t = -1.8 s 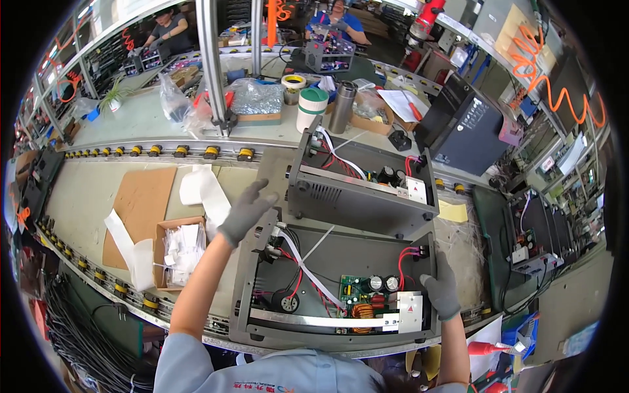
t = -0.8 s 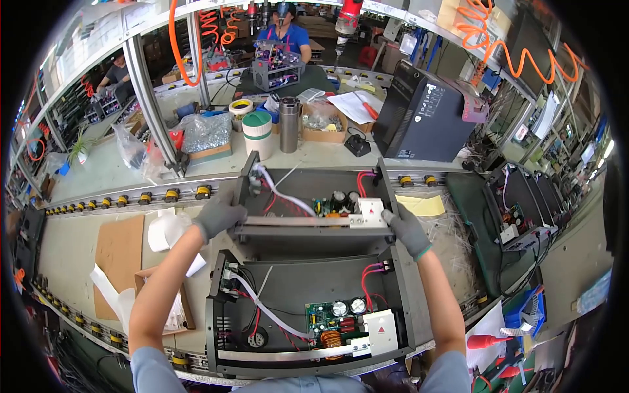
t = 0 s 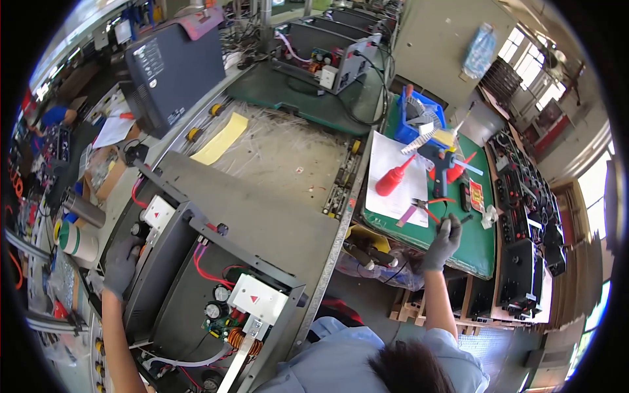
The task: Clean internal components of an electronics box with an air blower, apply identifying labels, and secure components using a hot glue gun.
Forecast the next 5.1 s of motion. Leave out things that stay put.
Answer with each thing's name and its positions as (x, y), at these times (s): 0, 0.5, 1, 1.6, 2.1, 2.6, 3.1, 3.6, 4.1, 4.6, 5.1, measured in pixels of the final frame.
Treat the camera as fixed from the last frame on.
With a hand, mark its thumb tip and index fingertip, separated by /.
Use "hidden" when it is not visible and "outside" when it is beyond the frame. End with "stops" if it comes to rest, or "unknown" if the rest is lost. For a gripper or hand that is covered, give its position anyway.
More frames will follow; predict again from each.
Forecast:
blue hot glue gun: (440, 162) (445, 158) (503, 152) (82, 145) (149, 164) (166, 167) (169, 184) (158, 191) (150, 185) (145, 195) (146, 197)
left hand: (136, 251)/(137, 242) (134, 257)/(138, 246) (120, 256)/(122, 239) (48, 260)/(46, 246) (124, 268)/(120, 257) (146, 246)/(141, 227) (151, 240)/(147, 213) (157, 236)/(150, 234) (147, 255)/(151, 243) (143, 243)/(148, 238) (136, 238)/(140, 235)
right hand: (448, 220)/(449, 214) (443, 167)/(448, 167) (508, 169)/(503, 151) (50, 277)/(47, 222) (130, 208)/(126, 187) (153, 209)/(149, 183) (162, 218)/(153, 193) (147, 221)/(147, 202) (139, 213)/(143, 200) (136, 218)/(144, 212) (135, 226)/(143, 214)

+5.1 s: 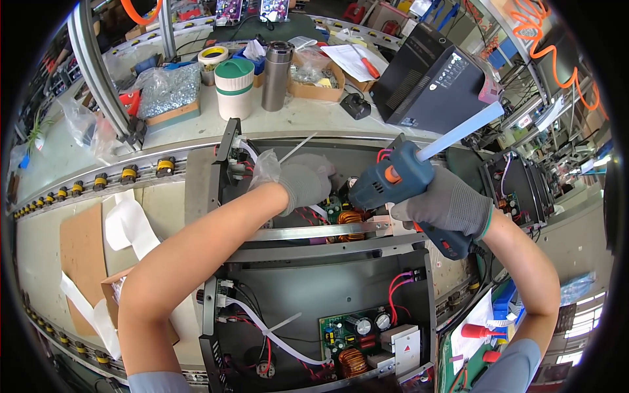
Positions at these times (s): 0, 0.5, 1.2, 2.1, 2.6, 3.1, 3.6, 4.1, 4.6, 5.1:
blue hot glue gun: (398, 182) (487, 224) (473, 344) (457, 351) (453, 358) (443, 357) (432, 348) (415, 345) (413, 341) (411, 338)
left hand: (329, 181)/(328, 180) (344, 314)/(359, 298) (337, 338)/(345, 328) (335, 351)/(360, 334) (337, 326)/(338, 313) (325, 329)/(327, 320) (322, 332)/(332, 327) (329, 318)/(330, 307) (331, 338)/(333, 333) (327, 330)/(325, 323)
right hand: (400, 209)/(399, 201) (498, 245)/(490, 206) (463, 379)/(466, 345) (446, 384)/(449, 364) (445, 391)/(451, 362) outside/(442, 363) (428, 382)/(428, 352) (415, 375)/(419, 354) (408, 375)/(415, 348) (409, 374)/(418, 355)

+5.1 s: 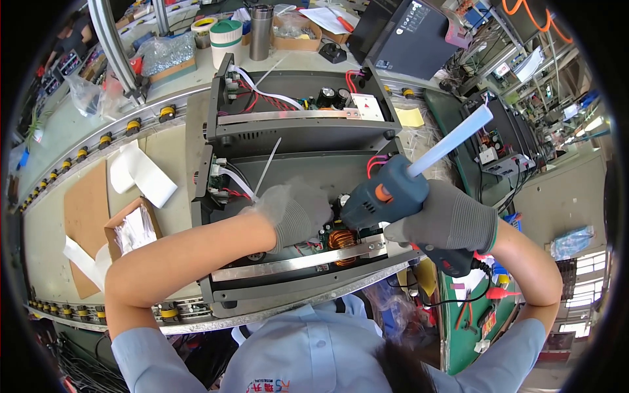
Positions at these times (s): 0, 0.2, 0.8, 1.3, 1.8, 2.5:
blue hot glue gun: (391, 198) (449, 201) (478, 226) (528, 288) (486, 276) hidden
left hand: (314, 218)/(312, 214) (309, 210)/(310, 211) (424, 205)/(405, 202) (411, 209)/(399, 186) (162, 114)/(171, 115) (216, 87)/(233, 90)
right hand: (397, 236)/(406, 227) (448, 233)/(441, 197) (469, 260)/(466, 221) (522, 290)/(526, 286) (485, 273)/(479, 275) (380, 90)/(360, 92)

